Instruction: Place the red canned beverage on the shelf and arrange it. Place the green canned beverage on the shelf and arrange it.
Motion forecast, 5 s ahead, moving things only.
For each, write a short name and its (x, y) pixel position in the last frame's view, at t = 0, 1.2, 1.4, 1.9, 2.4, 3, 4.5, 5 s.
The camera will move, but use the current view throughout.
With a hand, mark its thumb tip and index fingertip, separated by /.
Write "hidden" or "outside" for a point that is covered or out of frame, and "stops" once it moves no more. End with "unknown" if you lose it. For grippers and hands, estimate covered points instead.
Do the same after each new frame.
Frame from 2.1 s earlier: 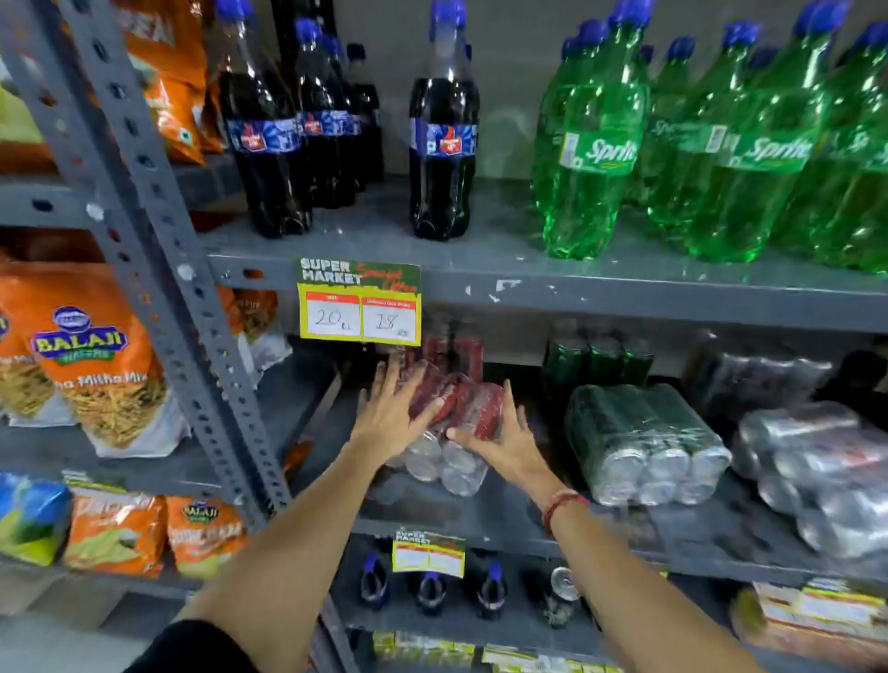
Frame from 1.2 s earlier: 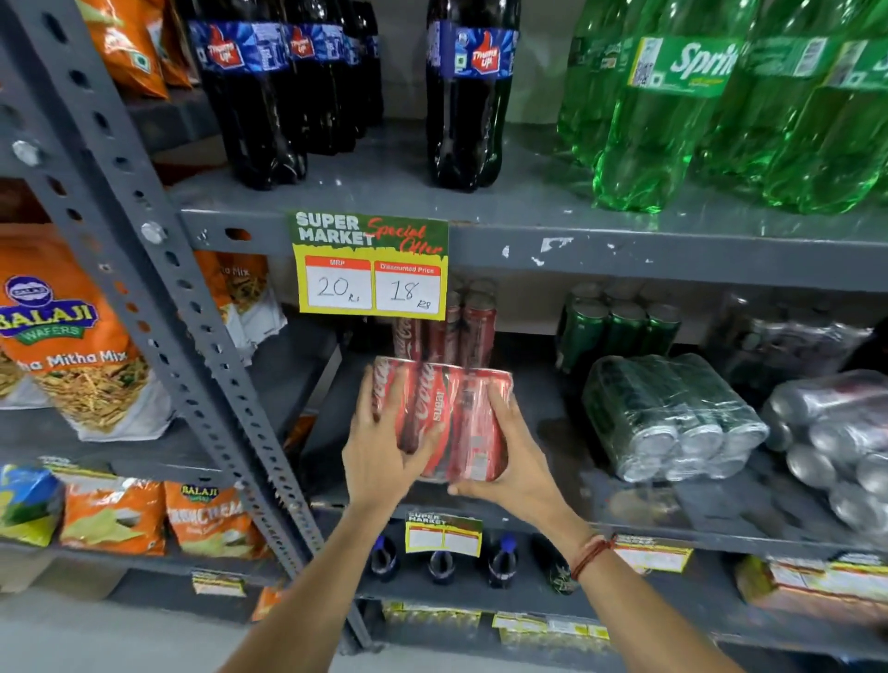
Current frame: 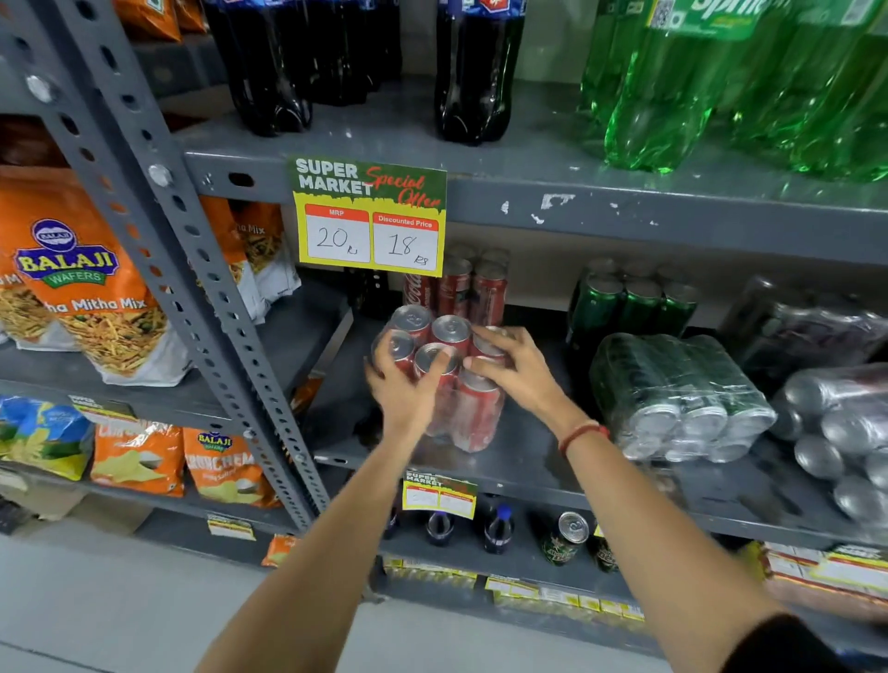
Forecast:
six-pack of red Coca-Cola cans: (441, 377) (436, 373) (433, 366) stops
left hand: (449, 352)/(396, 330) (431, 399)/(401, 331) (399, 390)/(403, 314) (400, 393)/(404, 312) (578, 377)/(590, 294) (707, 409)/(615, 333) (704, 388)/(639, 358) (664, 352)/(646, 335)
right hand: (465, 364)/(474, 330) (447, 349)/(468, 315) (440, 394)/(472, 324) (447, 392)/(475, 323) (668, 355)/(717, 314) (710, 399)/(716, 335) (726, 358)/(702, 362) (807, 389)/(774, 372)

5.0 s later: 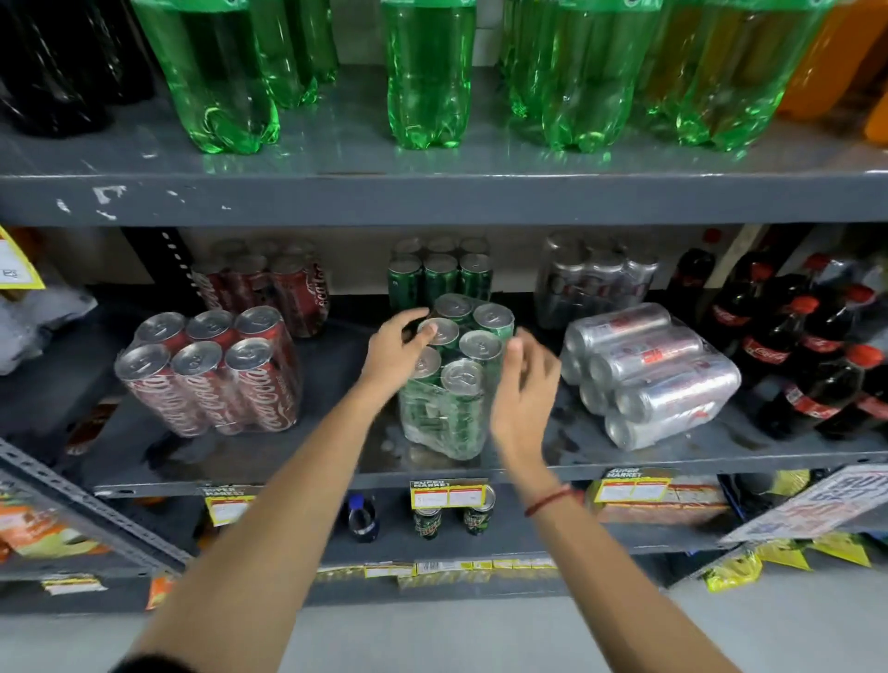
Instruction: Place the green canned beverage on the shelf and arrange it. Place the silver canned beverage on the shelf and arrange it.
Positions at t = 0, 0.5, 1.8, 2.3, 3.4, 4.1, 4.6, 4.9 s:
six-pack of green cans: (455, 375) (441, 375) (428, 368) stops
six-pack of silver cans: (649, 373) (649, 373) (619, 379) (614, 383) (611, 364) (636, 365) (614, 354) (613, 352)
left hand: (433, 324)/(425, 310) (461, 407)/(421, 347) (691, 320)/(647, 300) (658, 338)/(613, 296) (676, 350)/(601, 318) (703, 366)/(634, 316) (646, 385)/(601, 310) (603, 375)/(594, 302)
right hand: (513, 343)/(512, 330) (456, 331)/(467, 313) (665, 356)/(724, 351) (669, 379)/(690, 338) (690, 325)/(674, 324) (694, 288)/(693, 275) (655, 327)/(669, 309) (647, 375)/(661, 312)

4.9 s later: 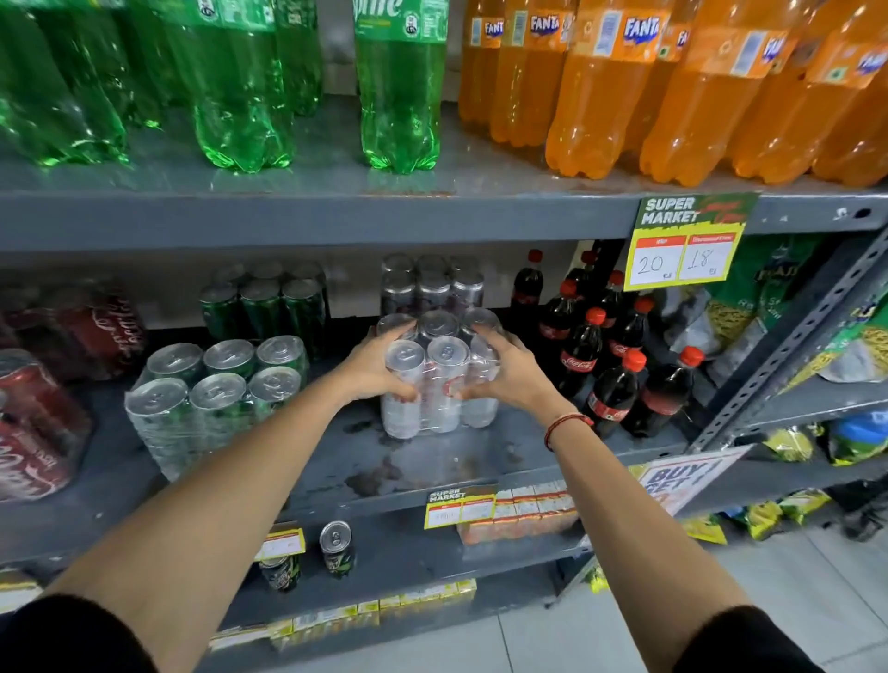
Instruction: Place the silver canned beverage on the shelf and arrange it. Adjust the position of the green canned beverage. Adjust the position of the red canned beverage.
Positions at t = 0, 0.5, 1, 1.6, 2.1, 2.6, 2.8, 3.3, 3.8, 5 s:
six-pack of red Coca-Cola cans: (33, 427) (33, 427) (33, 427) (33, 427) (33, 427) (33, 427) (33, 427) (33, 427) (33, 427) (76, 421)
six-pack of green cans: (219, 402) (219, 402) (219, 402) (219, 402) (219, 402) (225, 410) (223, 423) (217, 449) (210, 450) (182, 452)
six-pack of silver cans: (438, 372) (453, 393) (452, 409) (454, 409) (472, 406) stops
left hand: (415, 398)/(411, 324) (430, 424)/(425, 342) (424, 445)/(425, 357) (427, 444)/(424, 355) (266, 398)/(237, 310) (209, 452)/(165, 365) (204, 470)/(163, 378) (187, 493)/(154, 395) (189, 491)/(156, 393) outside
right hand: (453, 394)/(472, 330) (475, 422)/(487, 348) (476, 443)/(491, 364) (476, 441)/(488, 362) (311, 381)/(356, 298) (241, 441)/(275, 357) (251, 454)/(275, 366) (249, 482)/(275, 387) (251, 483)/(274, 385) outside

